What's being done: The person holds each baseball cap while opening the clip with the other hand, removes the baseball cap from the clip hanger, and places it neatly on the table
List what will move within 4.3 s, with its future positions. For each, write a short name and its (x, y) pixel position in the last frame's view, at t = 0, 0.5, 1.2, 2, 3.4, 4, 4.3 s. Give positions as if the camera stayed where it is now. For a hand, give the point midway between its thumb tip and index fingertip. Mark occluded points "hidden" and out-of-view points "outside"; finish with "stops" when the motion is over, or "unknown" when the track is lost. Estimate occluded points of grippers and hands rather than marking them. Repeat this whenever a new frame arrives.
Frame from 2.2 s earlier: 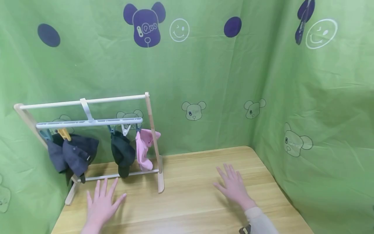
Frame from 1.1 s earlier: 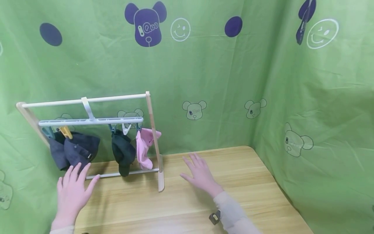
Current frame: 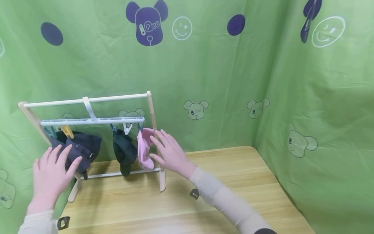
black baseball cap with white lettering: (58, 142) (58, 142) (58, 142) (58, 142) (63, 152) (64, 154) (65, 155)
left hand: (86, 150) (79, 140) (65, 126) (64, 107) (74, 99) stops
right hand: (161, 145) (148, 131) (137, 110) (132, 103) (134, 104) stops

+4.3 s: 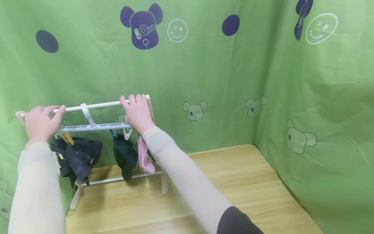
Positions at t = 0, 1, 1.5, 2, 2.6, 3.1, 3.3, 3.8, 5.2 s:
wooden drying rack: (91, 106) (96, 106) (101, 105) (108, 104) (117, 103) (125, 102) (128, 102) (135, 100) (158, 98)
light blue clip hanger with caps: (93, 127) (97, 127) (102, 126) (108, 126) (116, 124) (122, 124) (126, 124) (133, 123) (154, 119)
black baseball cap with white lettering: (63, 160) (67, 159) (74, 162) (83, 162) (93, 162) (100, 162) (103, 162) (110, 160) (130, 157)
left hand: (72, 106) (77, 105) (81, 103) (88, 103) (97, 101) (104, 100) (107, 100) (114, 99) (137, 98)
right hand: (134, 106) (140, 104) (144, 103) (151, 101) (160, 99) (167, 98) (170, 97) (177, 96) (198, 93)

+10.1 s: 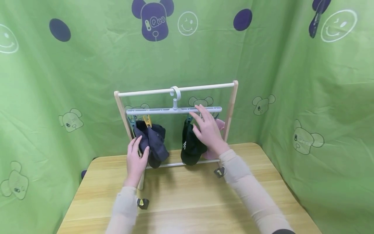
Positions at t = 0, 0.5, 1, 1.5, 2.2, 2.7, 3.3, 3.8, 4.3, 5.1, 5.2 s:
black baseball cap with white lettering: (143, 141) (143, 141) (144, 142) (141, 146) (140, 151) (138, 153) (140, 157) (142, 159) (140, 158) (142, 161) (142, 161)
left hand: (155, 141) (157, 146) (157, 150) (153, 154) (153, 157) (152, 159) (149, 162) (150, 163) (152, 165) stops
right hand: (201, 118) (189, 123) (177, 127) (164, 129) (151, 133) (147, 133) (144, 134) (145, 137) stops

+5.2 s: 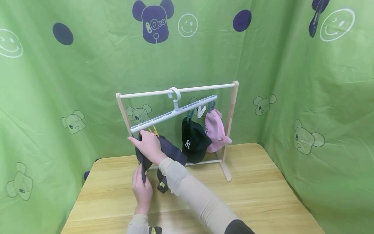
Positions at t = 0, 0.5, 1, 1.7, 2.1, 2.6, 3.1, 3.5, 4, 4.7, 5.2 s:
black baseball cap with white lettering: (144, 161) (146, 163) (146, 163) (144, 163) (143, 162) (141, 163) (140, 164) (138, 164) (134, 165) (131, 168) (127, 170)
left hand: (153, 167) (154, 169) (152, 169) (147, 171) (146, 172) (143, 174) (142, 175) (138, 176) (134, 177) (129, 181) (125, 184)

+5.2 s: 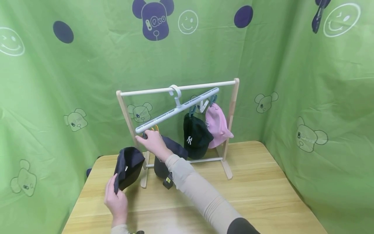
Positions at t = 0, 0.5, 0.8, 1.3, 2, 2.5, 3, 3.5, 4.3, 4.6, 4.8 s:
black baseball cap with white lettering: (129, 167) (126, 169) (123, 170) (121, 172) (121, 174) (121, 174) (123, 173) (118, 178) (112, 188) (111, 189) (109, 191)
left hand: (126, 180) (123, 182) (122, 184) (119, 186) (119, 188) (121, 188) (124, 187) (121, 191) (118, 200) stops

